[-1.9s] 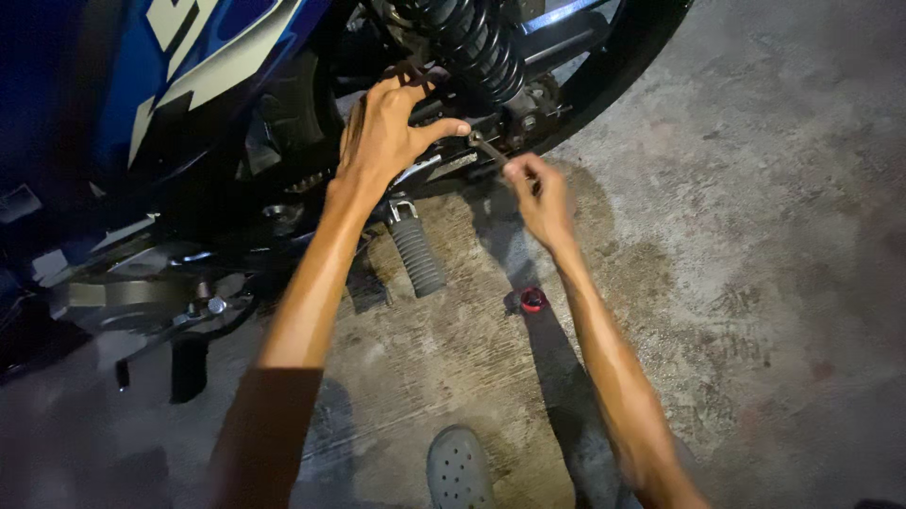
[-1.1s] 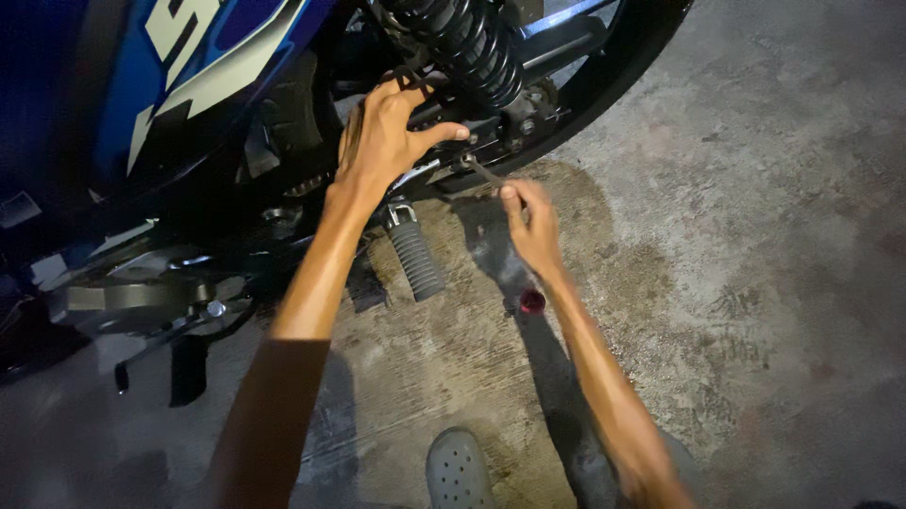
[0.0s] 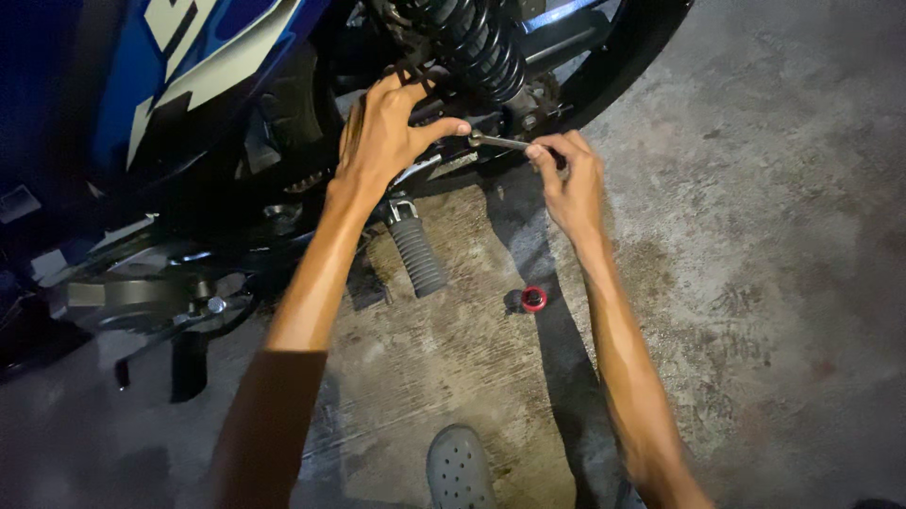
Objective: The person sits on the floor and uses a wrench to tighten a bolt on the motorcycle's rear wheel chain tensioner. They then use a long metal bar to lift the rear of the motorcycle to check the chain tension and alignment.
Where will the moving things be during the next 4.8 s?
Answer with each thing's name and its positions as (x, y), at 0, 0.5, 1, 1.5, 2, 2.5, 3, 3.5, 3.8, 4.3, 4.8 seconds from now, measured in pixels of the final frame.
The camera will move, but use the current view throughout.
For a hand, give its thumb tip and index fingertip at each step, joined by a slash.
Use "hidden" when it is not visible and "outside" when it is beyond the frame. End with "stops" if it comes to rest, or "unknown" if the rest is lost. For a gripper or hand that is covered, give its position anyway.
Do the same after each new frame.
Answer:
small metal combination wrench: (507, 144) (484, 163) (461, 166) (515, 147) (503, 147) (481, 162) (458, 163) (473, 167) (499, 152) (502, 147) (496, 153)
right hand: (530, 148)/(531, 146) (486, 178)/(476, 196) (451, 185)/(437, 182) (530, 159)/(522, 159) (524, 154)/(528, 155) (482, 180)/(476, 188) (444, 187)/(427, 186) (475, 189)/(459, 184) (517, 166)/(508, 166) (527, 153)/(530, 153) (511, 163)/(512, 173)

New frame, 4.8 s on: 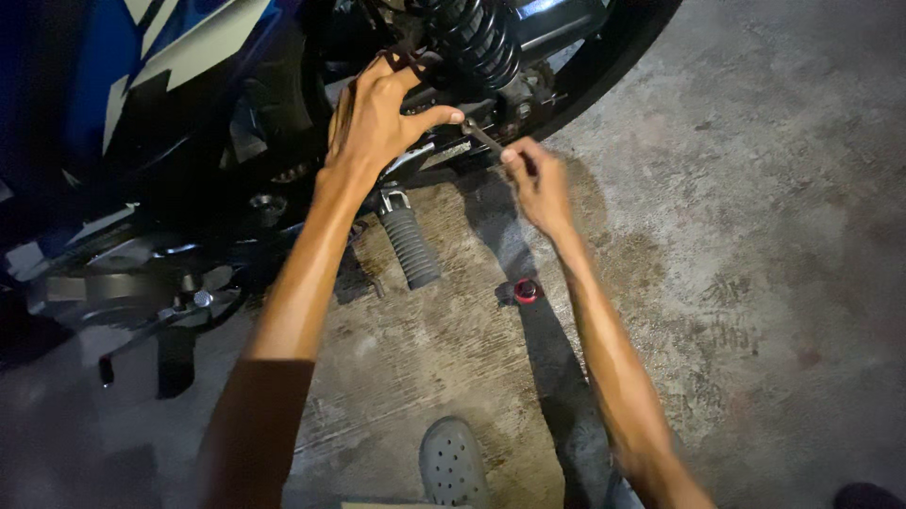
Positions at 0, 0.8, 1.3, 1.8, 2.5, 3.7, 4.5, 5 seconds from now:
small metal combination wrench: (490, 143) (470, 157) (496, 135) (493, 139) (450, 154) (490, 145) (494, 138) (451, 148)
right hand: (505, 153)/(506, 163) (464, 178)/(448, 177) (522, 144)/(515, 151) (508, 148)/(507, 164) (439, 180)/(425, 183) (503, 160)/(491, 157) (513, 146)/(524, 146) (440, 171)/(431, 176)

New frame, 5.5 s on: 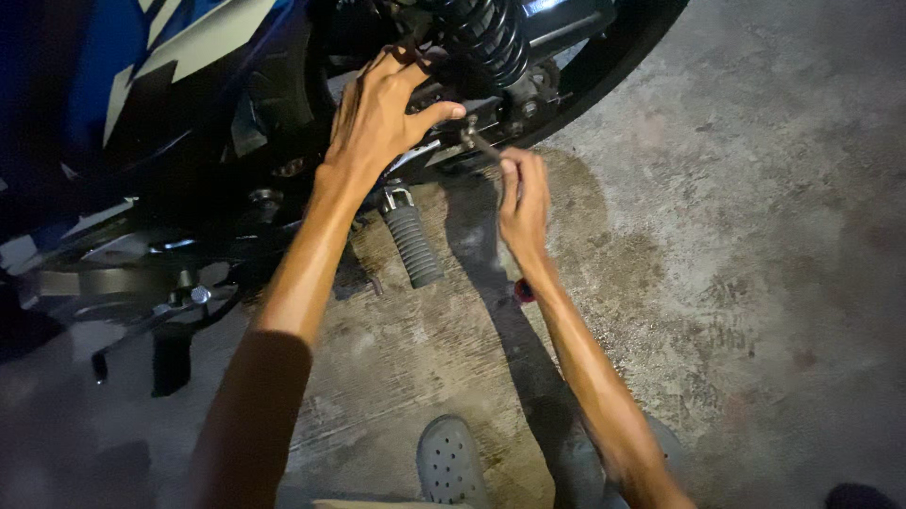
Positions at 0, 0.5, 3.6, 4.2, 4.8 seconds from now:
small metal combination wrench: (488, 150) (496, 143) (456, 290) (465, 306) (465, 306)
right hand: (506, 163)/(500, 159) (513, 151)/(510, 154) (471, 312)/(470, 305) (333, 336)/(310, 338) (270, 237)/(264, 224)

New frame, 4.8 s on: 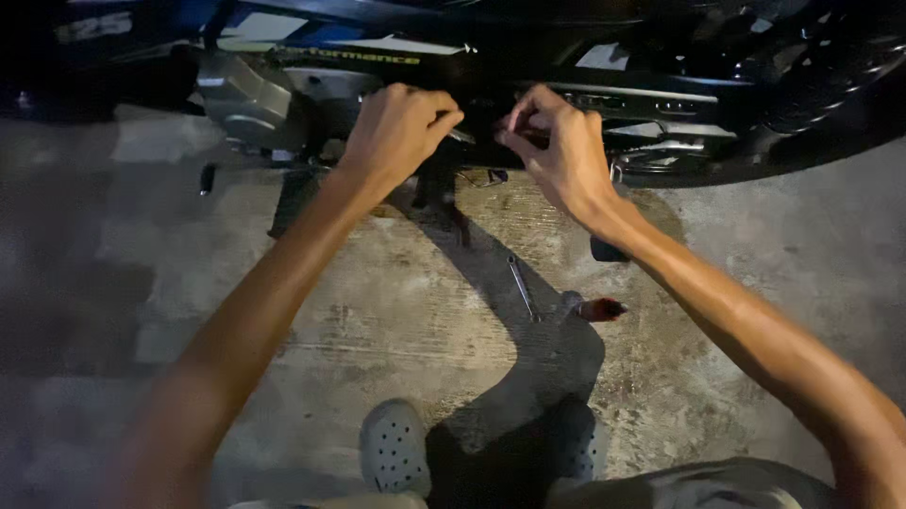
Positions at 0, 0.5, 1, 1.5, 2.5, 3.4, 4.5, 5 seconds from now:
left hand: (459, 111)/(452, 103) (448, 112)/(451, 127) (446, 100)/(455, 109) (457, 110)/(460, 116) (478, 107)/(470, 121) (476, 110)/(474, 126) stops
right hand: (507, 130)/(518, 116) (489, 123)/(501, 119) stops

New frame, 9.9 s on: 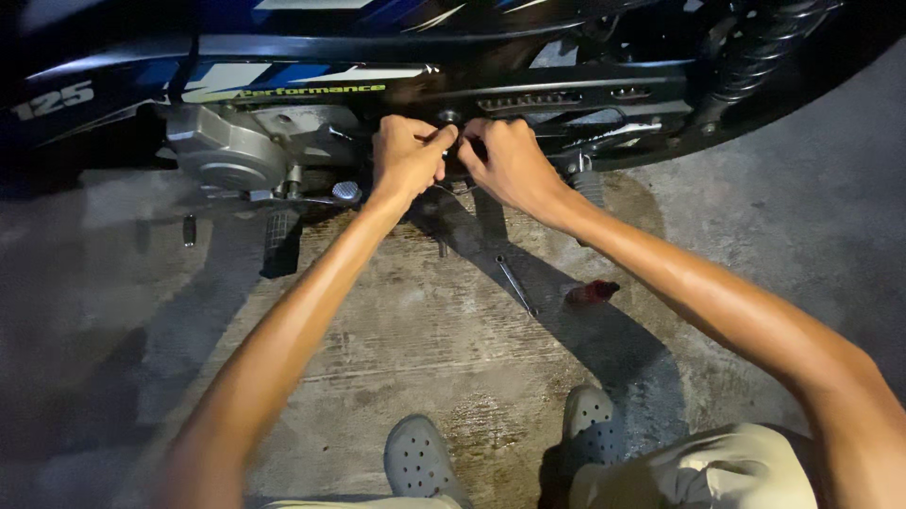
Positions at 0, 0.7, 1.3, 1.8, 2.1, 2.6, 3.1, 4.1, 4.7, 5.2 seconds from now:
right hand: (461, 144)/(466, 141) (464, 151)/(467, 146) (465, 155)/(470, 152) (464, 158)/(466, 149) (465, 160)/(469, 157) stops

